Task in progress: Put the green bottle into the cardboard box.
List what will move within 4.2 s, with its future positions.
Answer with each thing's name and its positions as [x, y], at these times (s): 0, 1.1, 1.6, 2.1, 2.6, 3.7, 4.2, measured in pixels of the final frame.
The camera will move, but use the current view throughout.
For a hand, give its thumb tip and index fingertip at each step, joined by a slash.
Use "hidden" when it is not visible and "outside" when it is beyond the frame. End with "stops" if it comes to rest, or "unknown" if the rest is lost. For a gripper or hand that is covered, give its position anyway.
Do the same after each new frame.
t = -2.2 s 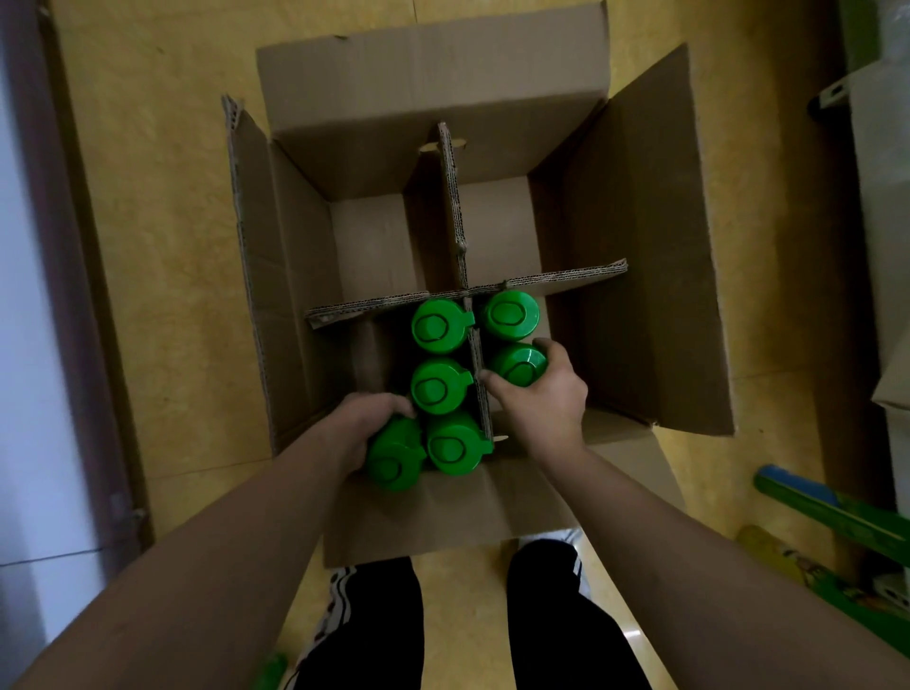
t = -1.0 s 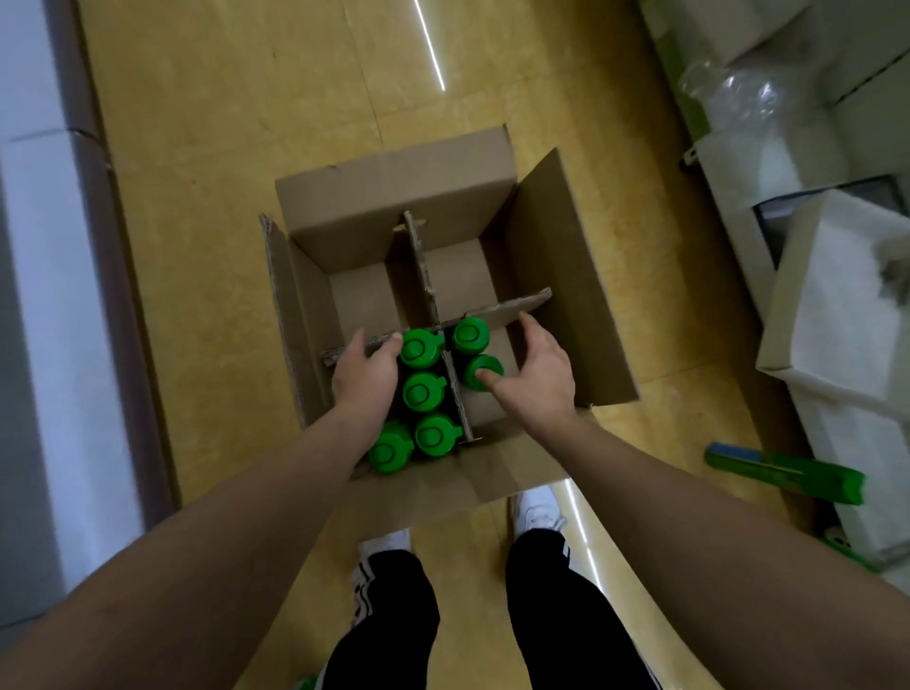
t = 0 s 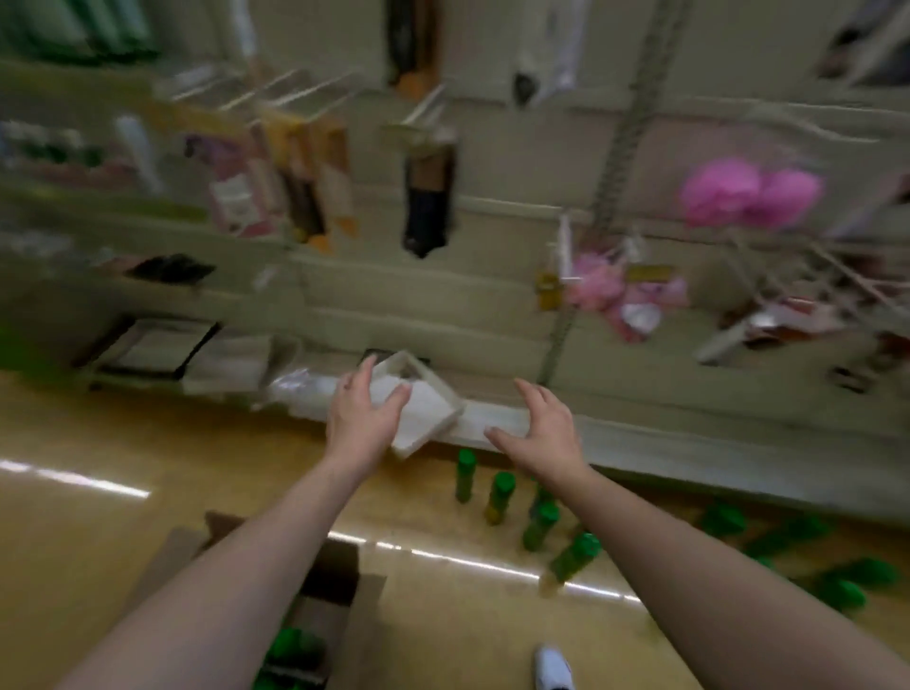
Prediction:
green and blue spray can: [540, 524] [540, 524] [540, 524] [538, 520] [547, 498] [71, 617] [107, 683]
green and yellow spray can: [573, 559] [573, 559] [573, 559] [583, 563] [604, 532] [291, 521] [250, 542]
left hand: [406, 381]/[373, 356] [576, 475]/[553, 447] [551, 548]/[531, 513] [558, 533]/[539, 518] [567, 515]/[545, 498] [109, 591]/[36, 613] [142, 651]/outside
right hand: [487, 425]/[520, 378] [614, 511]/[648, 503] [578, 567]/[611, 559] [562, 556]/[586, 550] [583, 536]/[605, 528] [260, 558]/[290, 493] [227, 577]/[246, 522]

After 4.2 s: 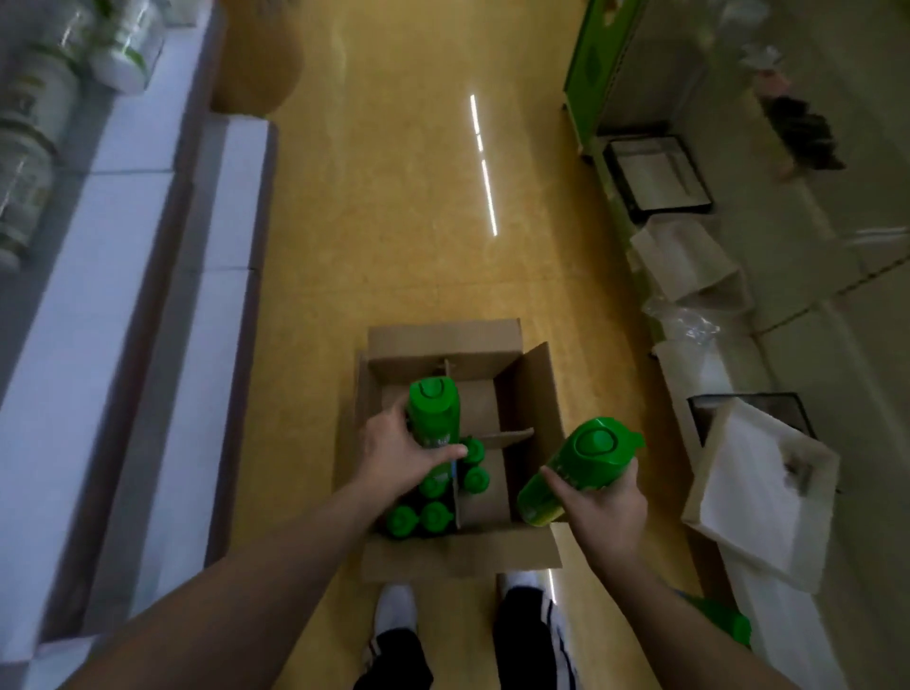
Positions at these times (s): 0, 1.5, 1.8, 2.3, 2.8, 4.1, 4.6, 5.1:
green and blue spray can: [435, 424] [501, 504] [486, 511] [481, 497] [479, 501] [443, 503] hidden hidden
green and yellow spray can: [579, 469] [541, 455] [532, 456] [531, 464] [534, 462] [381, 463] [384, 480] [384, 484]
left hand: [469, 449]/[423, 399] [513, 531]/[497, 489] [493, 532]/[485, 498] [472, 517]/[488, 497] [483, 526]/[492, 494] [372, 492]/[374, 451] [352, 481]/[341, 454] [355, 479]/[347, 453]
right hand: [546, 477]/[599, 455] [521, 468]/[554, 451] [512, 467]/[544, 450] [513, 477]/[543, 458] [514, 475]/[544, 456] [388, 484]/[384, 446] [396, 497]/[392, 471] [381, 504]/[398, 479]

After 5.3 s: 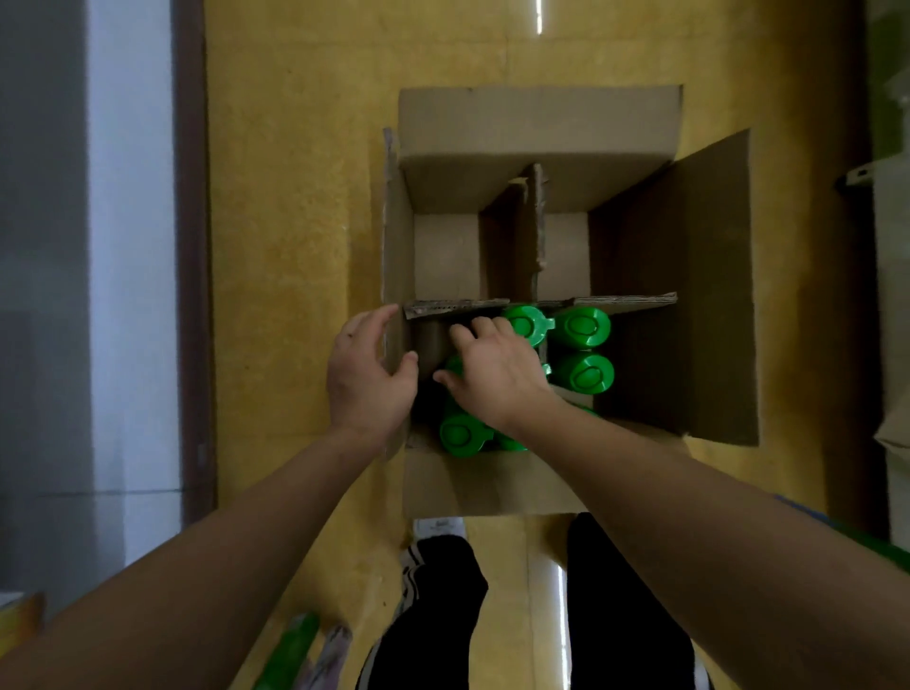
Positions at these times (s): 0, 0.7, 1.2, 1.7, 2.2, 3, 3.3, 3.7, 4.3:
left hand: [411, 350]/[394, 303] outside outside unknown
right hand: [436, 372]/[456, 333] outside outside unknown

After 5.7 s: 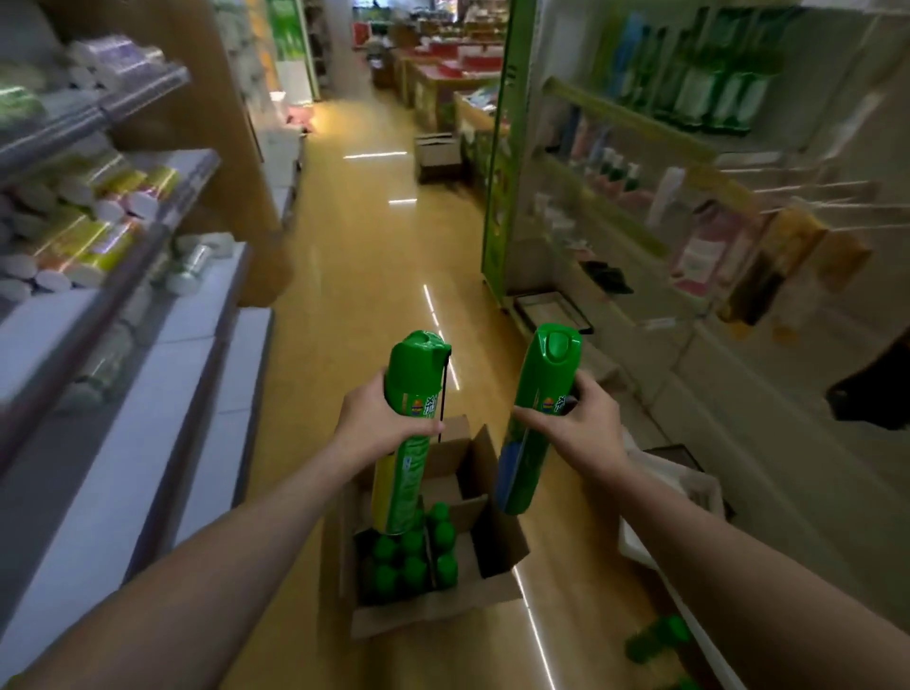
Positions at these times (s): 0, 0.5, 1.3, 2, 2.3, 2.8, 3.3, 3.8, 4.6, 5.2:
green and yellow spray can: [408, 430] [385, 407] [372, 479] [386, 524] [386, 527] [387, 515] [387, 527] [385, 504] hidden hidden
green and blue spray can: [536, 417] [486, 381] [473, 482] [464, 511] [464, 513] [463, 514] [464, 517] [462, 510] [462, 422] hidden
left hand: [447, 428]/[411, 385] [409, 395]/[368, 379] [393, 485]/[367, 472] [397, 537]/[387, 509] [398, 538]/[385, 512] [390, 509]/[386, 507] [387, 519]/[383, 515] [395, 487]/[373, 488] [507, 246]/[495, 222] [884, 480]/outside
right hand: [517, 409]/[543, 373] [470, 389]/[485, 358] [461, 493]/[478, 474] [453, 521]/[463, 501] [452, 521]/[462, 501] [450, 519]/[460, 500] [453, 520]/[462, 502] [461, 513]/[464, 486] [515, 287]/[537, 262] outside

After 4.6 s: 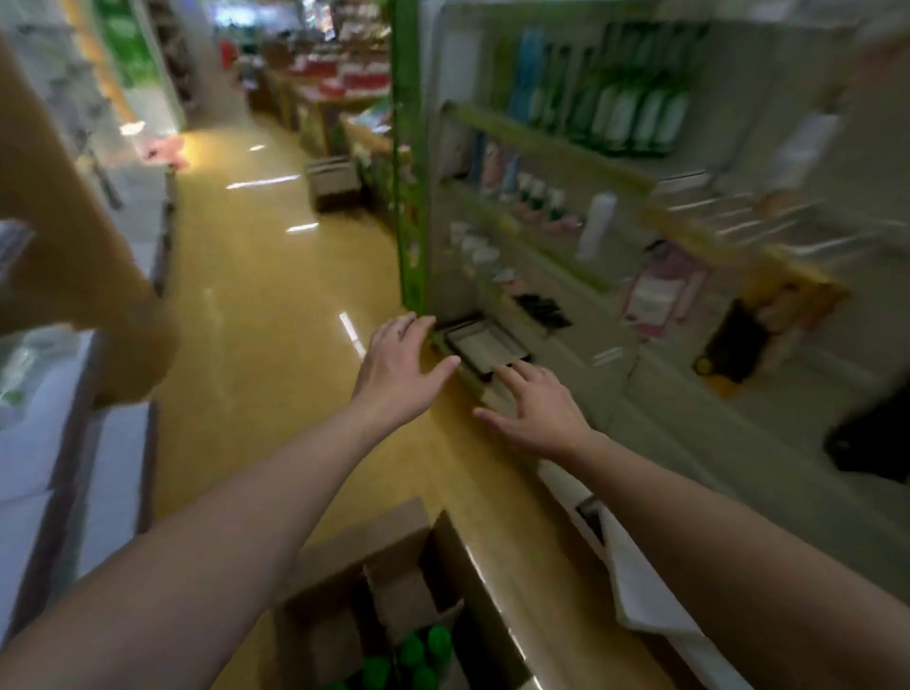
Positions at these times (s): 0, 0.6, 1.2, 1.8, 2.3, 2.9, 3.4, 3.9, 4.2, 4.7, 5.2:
green and yellow spray can: hidden outside outside outside outside outside outside outside outside outside [482, 451]
green and blue spray can: hidden outside outside outside outside outside outside outside outside outside [730, 508]
left hand: [454, 353]/[429, 316] outside outside outside outside outside outside outside outside outside [570, 381]/[505, 342]
right hand: [474, 405]/[493, 357] outside outside outside outside outside outside outside outside outside [711, 417]/[756, 388]

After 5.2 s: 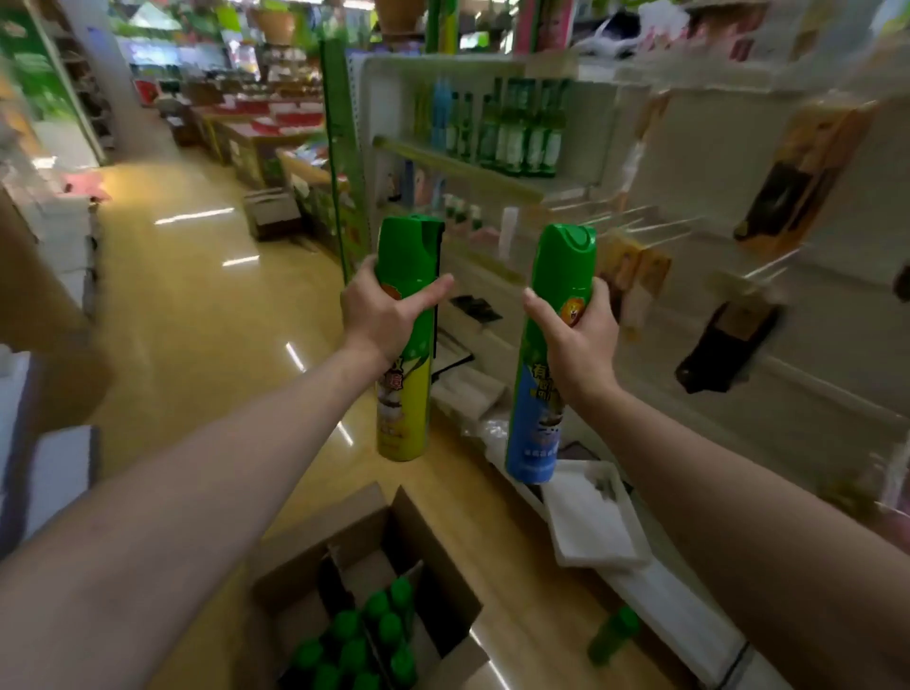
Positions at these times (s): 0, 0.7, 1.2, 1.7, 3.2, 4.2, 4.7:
green and yellow spray can: [407, 339] [319, 491] [284, 603] [292, 682] outside outside outside
green and blue spray can: [550, 353] [421, 463] [410, 550] [414, 585] [414, 612] stops
left hand: [449, 277]/[415, 268] [336, 455]/[302, 455] [312, 608]/[274, 598] outside/[290, 663] outside outside outside
right hand: [526, 291]/[556, 283] [398, 453]/[411, 440] [400, 564]/[415, 534] [407, 599]/[420, 566] [404, 627]/[419, 598] stops

